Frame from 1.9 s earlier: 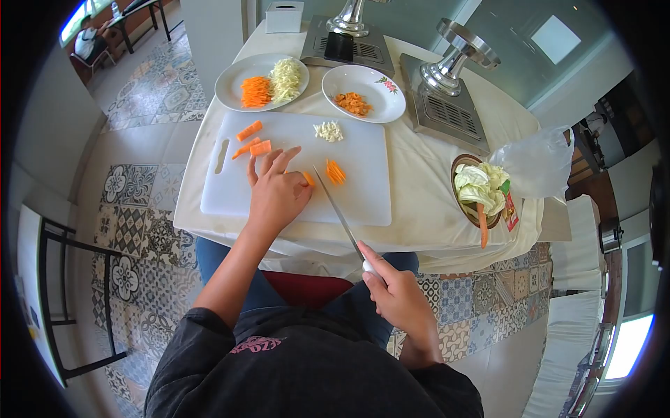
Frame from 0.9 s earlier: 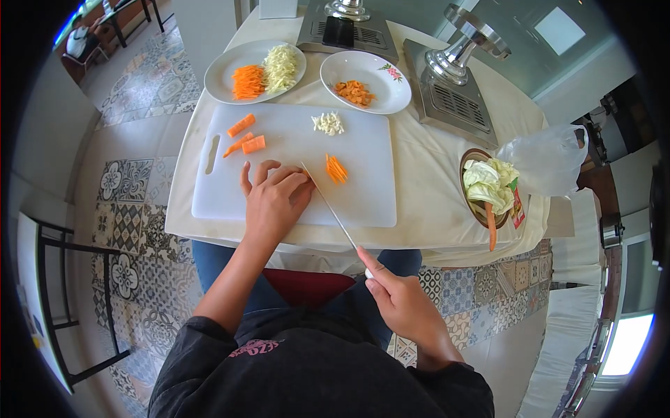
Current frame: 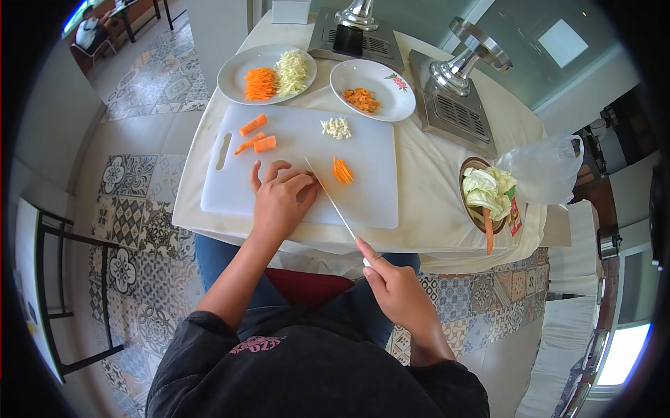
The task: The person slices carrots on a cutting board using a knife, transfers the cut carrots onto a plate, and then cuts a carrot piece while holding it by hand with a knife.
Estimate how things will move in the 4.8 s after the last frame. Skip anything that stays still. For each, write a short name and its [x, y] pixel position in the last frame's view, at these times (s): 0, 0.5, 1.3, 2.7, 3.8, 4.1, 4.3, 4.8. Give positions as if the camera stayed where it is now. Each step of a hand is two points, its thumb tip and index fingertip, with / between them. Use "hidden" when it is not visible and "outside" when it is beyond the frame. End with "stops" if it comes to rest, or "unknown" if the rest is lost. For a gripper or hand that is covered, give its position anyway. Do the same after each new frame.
white-handled knife: [343, 220] [357, 219] [337, 215] [333, 217] [357, 214] [358, 217] [359, 219] [353, 217]
small carrot piece: [315, 180] [316, 180] [315, 180] [316, 181] [325, 180] [316, 180] [309, 179] [293, 179]
left hand: [313, 188]/[311, 182] [313, 189]/[312, 184] [312, 187]/[312, 181] [302, 182]/[314, 165] [314, 201]/[323, 189] [321, 197]/[325, 181] [327, 195]/[334, 180] [276, 173]/[284, 156]
right hand: [367, 272]/[361, 239] [373, 271]/[372, 238] [356, 265]/[352, 231] [349, 267]/[346, 236] [376, 266]/[372, 234] [377, 268]/[374, 237] [377, 267]/[372, 239] [373, 271]/[370, 239]

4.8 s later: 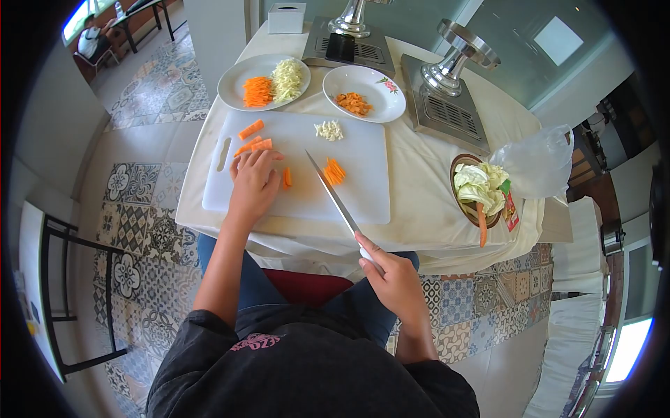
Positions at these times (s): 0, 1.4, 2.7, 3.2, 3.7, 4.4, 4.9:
white-handled knife: [343, 211] [345, 216] [329, 217] stops
small carrot piece: [288, 178] [295, 174] [309, 183] stops
left hand: [272, 173]/[279, 157] [284, 180]/[282, 170] [306, 192]/[304, 185] [307, 191]/[304, 185] [305, 192]/[303, 183] [306, 191]/[308, 170] [307, 191]/[308, 168]
right hand: [364, 262]/[360, 231] [362, 266]/[363, 235] [343, 264]/[341, 227] [342, 267]/[341, 229] [342, 268]/[341, 230] [343, 265]/[341, 228] [345, 257]/[343, 224]

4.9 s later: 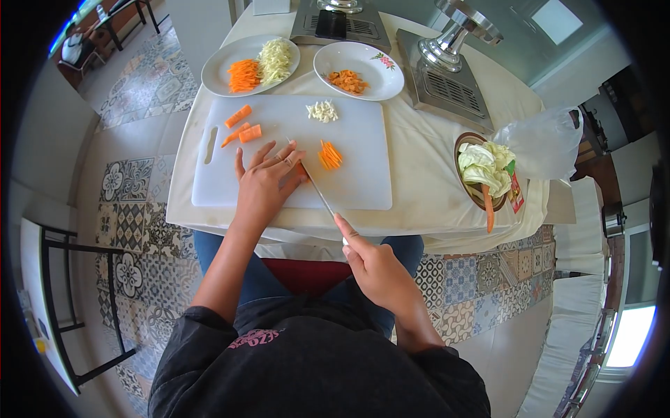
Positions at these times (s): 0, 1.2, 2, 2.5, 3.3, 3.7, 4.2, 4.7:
left hand: [301, 178]/[301, 153] [287, 173]/[282, 148] [295, 181]/[293, 174] [295, 179]/[294, 174] [291, 173]/[304, 145] [290, 175]/[300, 146] [286, 173]/[291, 137] [290, 172]/[289, 135]

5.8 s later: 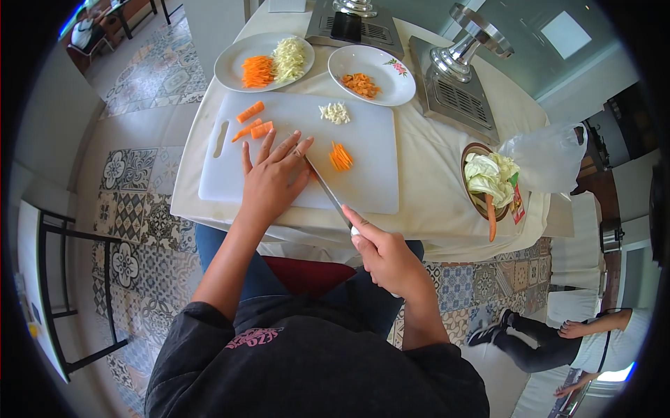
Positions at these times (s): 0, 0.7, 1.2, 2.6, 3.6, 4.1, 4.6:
white-handled knife: [336, 203] [333, 205] [331, 201] [330, 200] [335, 196] [360, 185] [353, 192]
small carrot piece: [312, 172] [312, 170] [273, 159] stops
left hand: [302, 172]/[309, 139] [299, 172]/[305, 140] [296, 171]/[297, 146] [294, 172]/[301, 139] [303, 193]/[310, 174] [324, 191]/[333, 170] [322, 174]/[330, 157]
right hand: [356, 240]/[347, 210] [353, 249]/[347, 215] [351, 249]/[345, 215] [350, 241]/[342, 211] [359, 244]/[352, 214] [376, 237]/[375, 204] [367, 240]/[362, 213]

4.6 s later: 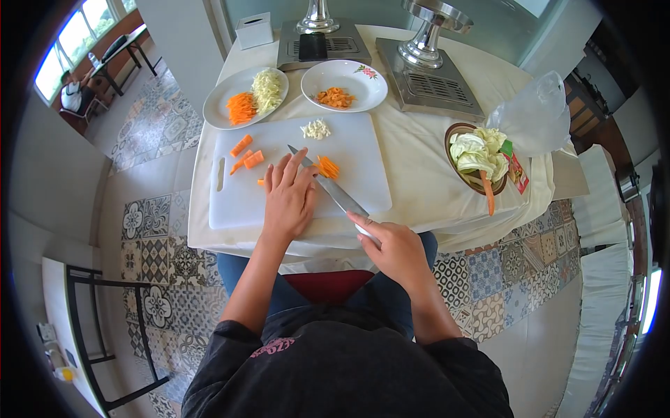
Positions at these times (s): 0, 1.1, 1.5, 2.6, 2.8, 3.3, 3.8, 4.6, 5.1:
white-handled knife: [340, 196] [366, 189] [370, 191] [351, 197] [354, 200] [336, 212] [332, 207] stops
small carrot piece: [261, 182] [261, 182] [261, 182] [262, 184] [279, 192] [303, 188] [308, 186] stops
left hand: [310, 187]/[315, 170] [288, 186]/[278, 163] [331, 181]/[314, 142] [268, 187]/[260, 178] [278, 189]/[279, 186] [298, 194]/[293, 183] [307, 195]/[301, 182] [291, 198]/[299, 181] [298, 200]/[300, 192]
right hand: [362, 237]/[352, 214] [384, 233]/[380, 205] [388, 236]/[383, 208] [376, 242]/[370, 213] [378, 246]/[372, 217] [359, 253]/[351, 222] stops

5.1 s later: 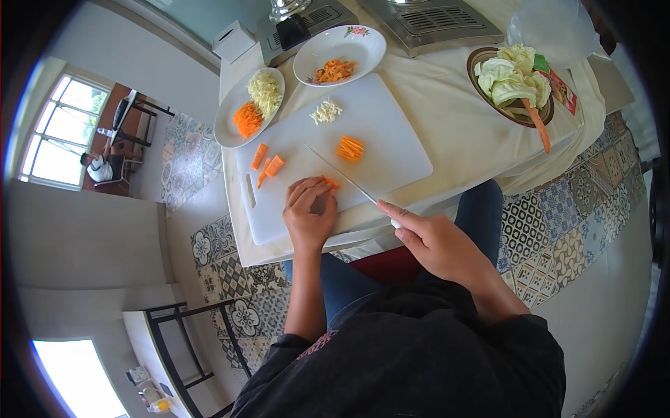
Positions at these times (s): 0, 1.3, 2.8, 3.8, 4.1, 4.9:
white-handled knife: [362, 190] [347, 192] [346, 188] [340, 184] [340, 184] [354, 190]
left hand: [328, 193]/[326, 185] [327, 190]/[322, 186] [328, 187]/[324, 180] [326, 184]/[313, 158] [329, 186]/[320, 154] [321, 193]/[311, 173]
right hand: [401, 234]/[383, 201] [388, 229]/[366, 203] [390, 229]/[366, 195] [383, 221]/[360, 192] [379, 220]/[355, 189] [384, 211]/[363, 185]

